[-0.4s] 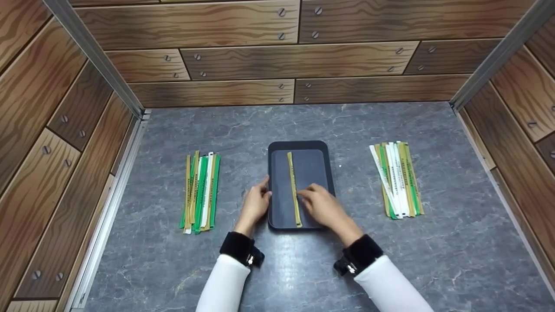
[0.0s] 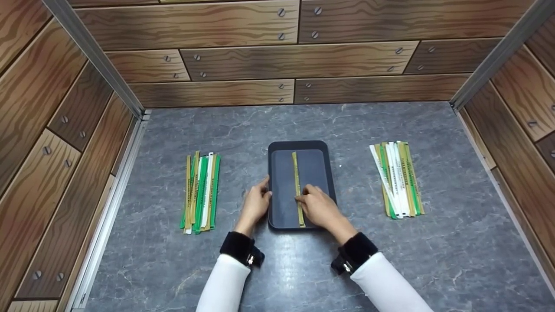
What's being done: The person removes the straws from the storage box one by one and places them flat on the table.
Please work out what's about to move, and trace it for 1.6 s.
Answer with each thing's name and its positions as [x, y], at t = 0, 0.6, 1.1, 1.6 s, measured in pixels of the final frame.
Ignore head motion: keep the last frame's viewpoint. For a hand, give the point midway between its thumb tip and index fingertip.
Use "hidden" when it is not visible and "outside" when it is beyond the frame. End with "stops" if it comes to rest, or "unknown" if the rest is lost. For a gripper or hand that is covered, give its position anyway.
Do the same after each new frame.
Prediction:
gold paper-wrapped straw: [297, 189] [305, 186] [332, 163] [388, 172]
right hand: [304, 203] [318, 200] [346, 182] [395, 188]

